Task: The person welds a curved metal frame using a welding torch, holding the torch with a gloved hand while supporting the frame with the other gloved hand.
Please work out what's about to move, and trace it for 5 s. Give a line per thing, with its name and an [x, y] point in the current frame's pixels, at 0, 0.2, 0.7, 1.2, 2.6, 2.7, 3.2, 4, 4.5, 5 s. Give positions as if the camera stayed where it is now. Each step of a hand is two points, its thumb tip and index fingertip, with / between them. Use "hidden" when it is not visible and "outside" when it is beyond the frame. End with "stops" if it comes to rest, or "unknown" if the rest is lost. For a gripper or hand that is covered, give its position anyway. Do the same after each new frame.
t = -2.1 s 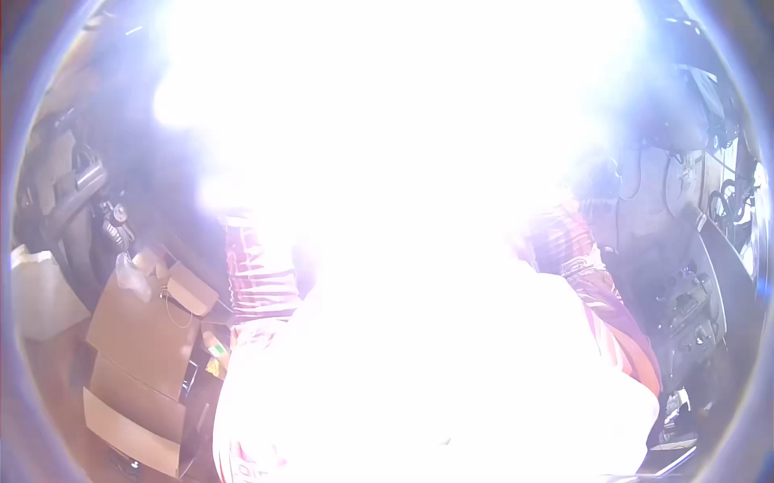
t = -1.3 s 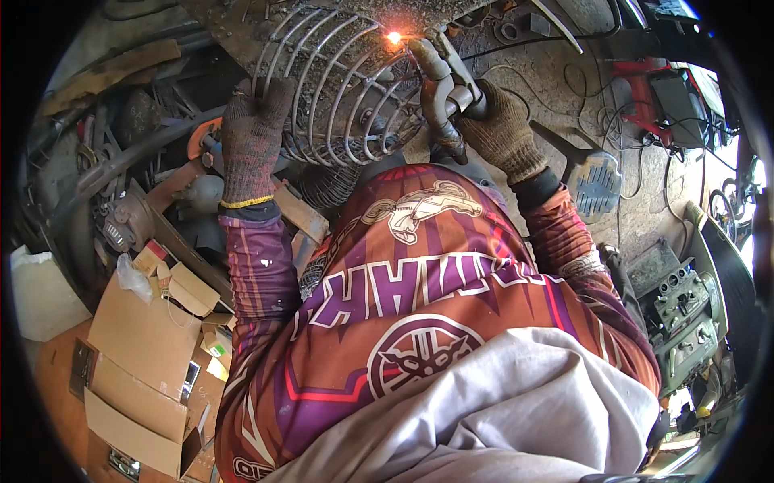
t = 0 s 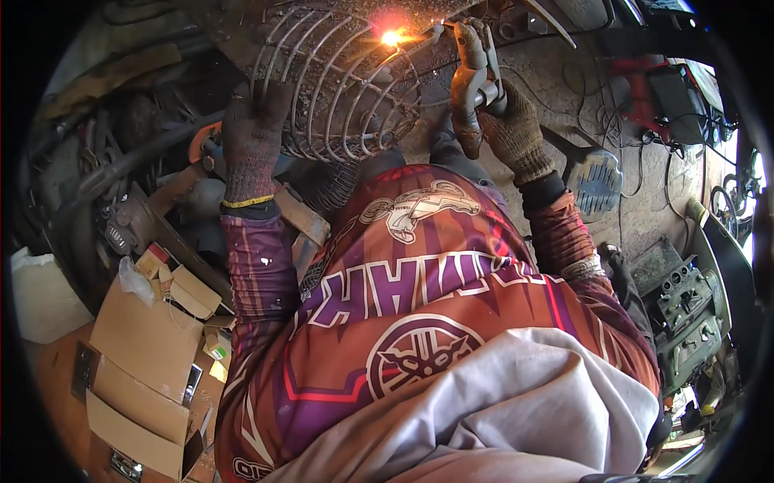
welding torch (electrode holder): [473, 82] [471, 82] [453, 88] [443, 91] [441, 84] [441, 84] [438, 89] [436, 88] [444, 83] [437, 90]
left hand: [260, 94]/[270, 79] [239, 98]/[247, 81] [280, 78]/[276, 63] [285, 75]/[276, 55] [264, 81]/[258, 64] [264, 81]/[258, 64] [275, 80]/[277, 60] stops
right hand: [469, 109]/[481, 87] [467, 112]/[480, 88] [456, 120]/[471, 88] [448, 117]/[462, 81] [456, 114]/[460, 87] [456, 113]/[460, 86] [445, 112]/[455, 84] [440, 113]/[456, 86] [445, 108]/[451, 83] [442, 115]/[453, 84]

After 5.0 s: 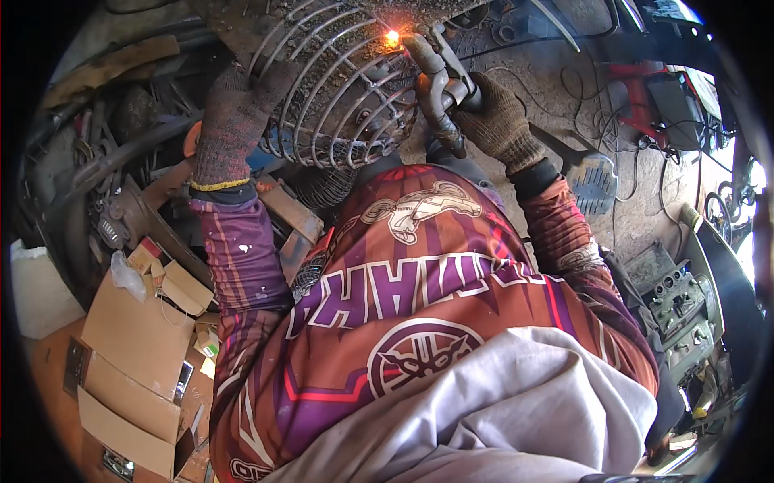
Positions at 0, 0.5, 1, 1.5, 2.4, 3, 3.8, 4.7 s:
curved metal wire cage frame: [336, 87] [335, 86] [335, 86] [336, 84] [336, 83] [336, 82] [340, 67] [348, 66]
left hand: [285, 70]/[280, 48] [286, 69]/[280, 51] [278, 70]/[278, 51] [275, 68]/[280, 45] [284, 70]/[275, 42] [271, 73]/[279, 49] [265, 72]/[274, 46] [271, 66]/[283, 43]
right hand: [446, 113]/[457, 83] [445, 112]/[460, 86] [444, 112]/[458, 87] [445, 110]/[455, 88] [446, 112]/[452, 84] [445, 110]/[452, 83] [455, 115]/[453, 90] [464, 109]/[464, 87]

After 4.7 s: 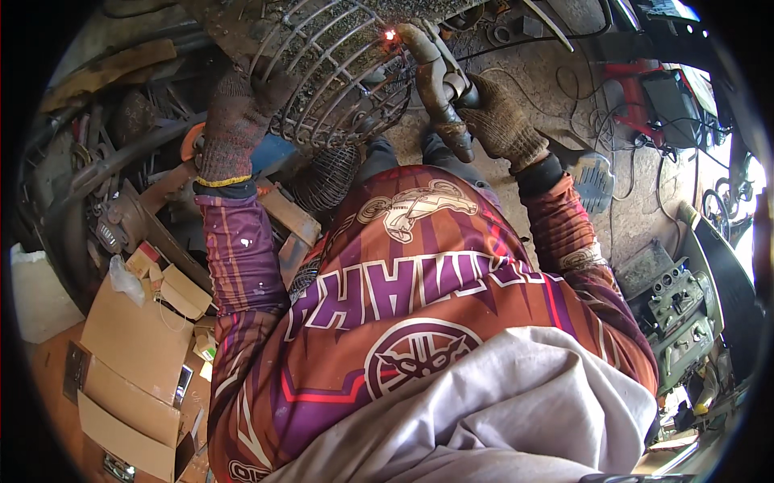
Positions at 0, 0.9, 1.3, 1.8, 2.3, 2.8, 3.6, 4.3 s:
curved metal wire cage frame: [334, 72] [332, 74] [332, 75] [335, 73] [331, 69] [309, 55] [253, 71] [230, 12]
welding torch (electrode holder): [440, 85] [439, 86] [447, 78] [441, 87] [446, 83] [488, 84] [479, 97] [487, 94]
left hand: [258, 75]/[270, 51] [280, 77]/[275, 44] [244, 66]/[262, 43] [247, 78]/[263, 54] [240, 75]/[256, 49] [236, 84]/[229, 75] [188, 70]/[182, 58] outside
right hand: [450, 112]/[450, 89] [447, 113]/[449, 90] [453, 104]/[450, 78] [449, 111]/[447, 86] [453, 110]/[456, 85] [487, 111]/[498, 83] [484, 126]/[491, 102] [484, 123]/[489, 97]

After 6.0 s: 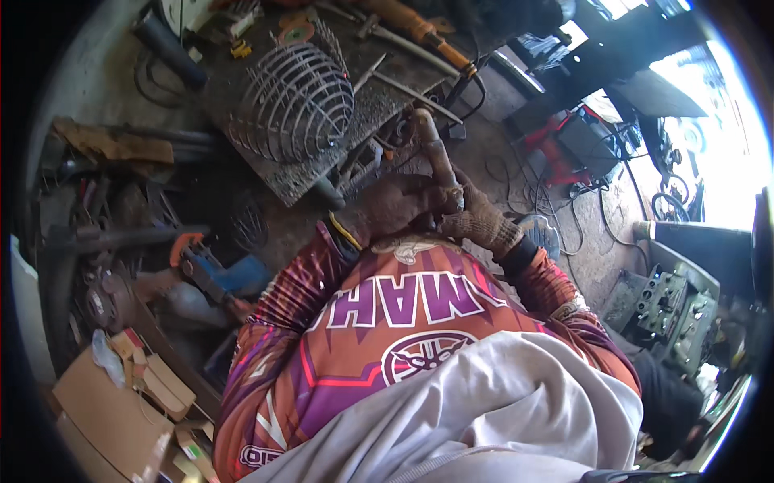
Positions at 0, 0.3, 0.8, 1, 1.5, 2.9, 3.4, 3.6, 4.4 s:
welding torch (electrode holder): [438, 163] [425, 140] [497, 113] [545, 135] [526, 146] [531, 135] stops
left hand: [443, 199]/[449, 200] [469, 193]/[458, 171] [452, 167]/[442, 149] [456, 104]/[452, 95] outside outside outside outside outside
right hand: [437, 232]/[437, 172] [448, 176]/[438, 137] [492, 166]/[492, 123] [518, 165]/[527, 142] [521, 162]/[527, 158] [529, 148]/[534, 149] stops

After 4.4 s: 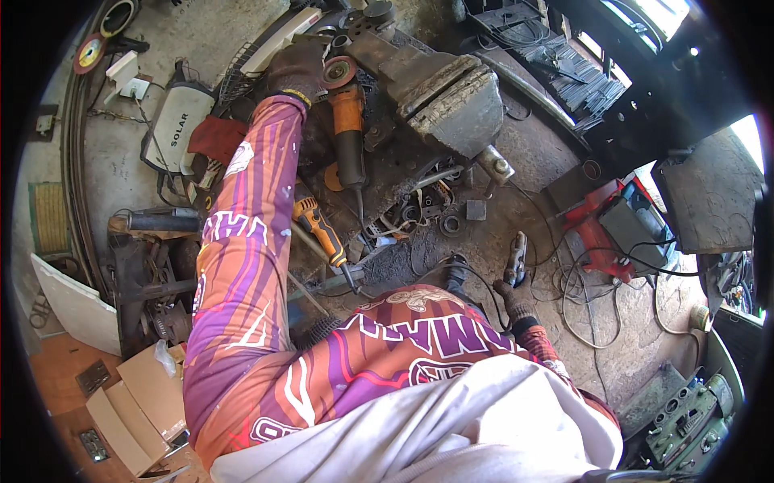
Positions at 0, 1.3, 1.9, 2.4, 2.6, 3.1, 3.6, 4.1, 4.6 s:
curved metal wire cage frame: [232, 262] [232, 262] [232, 262] [232, 262] [232, 262] [232, 262] [232, 262] [242, 263] [256, 244]
welding torch (electrode holder): [515, 260] [474, 285] [349, 362] [338, 373] [333, 380] [330, 386] [358, 387] [425, 374] [384, 393]
long thin welding rod: hidden [279, 333] [261, 356] [256, 366] [257, 364] [253, 367] [267, 350] [349, 266] [348, 299]
left hand: [319, 55]/[310, 51] [210, 289]/[211, 281] [269, 359]/[271, 343] [266, 371]/[270, 355] [269, 368]/[268, 352] [263, 376]/[261, 369] [282, 369]/[280, 360] [207, 271]/[195, 259] [212, 239]/[213, 228]
right hand: [498, 284]/[519, 274] [455, 318]/[481, 293] [349, 404]/[349, 376] [338, 413]/[344, 375] [333, 420]/[340, 379] [332, 426]/[340, 383] [356, 407]/[353, 382] [394, 373]/[400, 354] [367, 386]/[377, 375]

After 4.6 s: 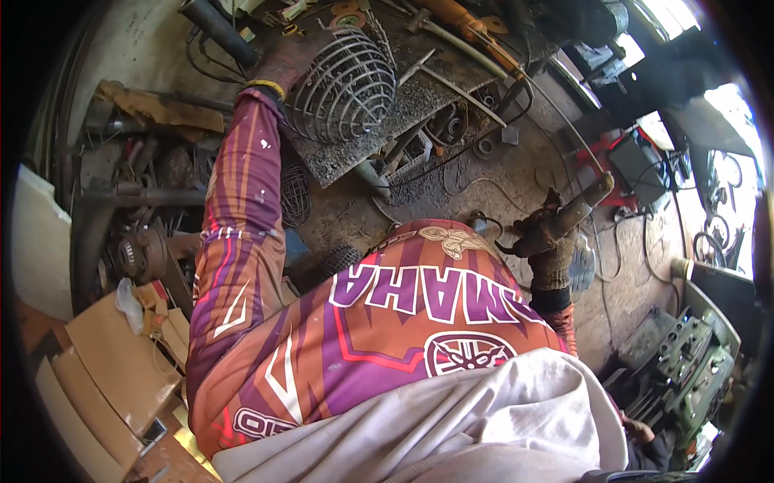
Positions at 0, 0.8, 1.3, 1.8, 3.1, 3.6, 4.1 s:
curved metal wire cage frame: [340, 87] [321, 173] [335, 168] [354, 163] [348, 177] stops
welding torch (electrode holder): [566, 216] [555, 212] [542, 207] [553, 187] [553, 244] [549, 250] [545, 252]
long thin welding rod: [547, 94] [482, 126] [462, 125] [471, 100] [474, 153] [470, 159] [464, 161]
left hand: [325, 34]/[305, 42] [287, 140]/[287, 153] [296, 137]/[290, 149] [307, 144]/[305, 154] [302, 148]/[301, 160] [300, 155]/[296, 164] [299, 161]/[297, 166]
right hand: [545, 214]/[547, 204] [538, 224]/[543, 206] [532, 222]/[540, 194] [545, 211]/[546, 189] [526, 242]/[533, 233] [527, 245]/[530, 238] [524, 244]/[525, 242]

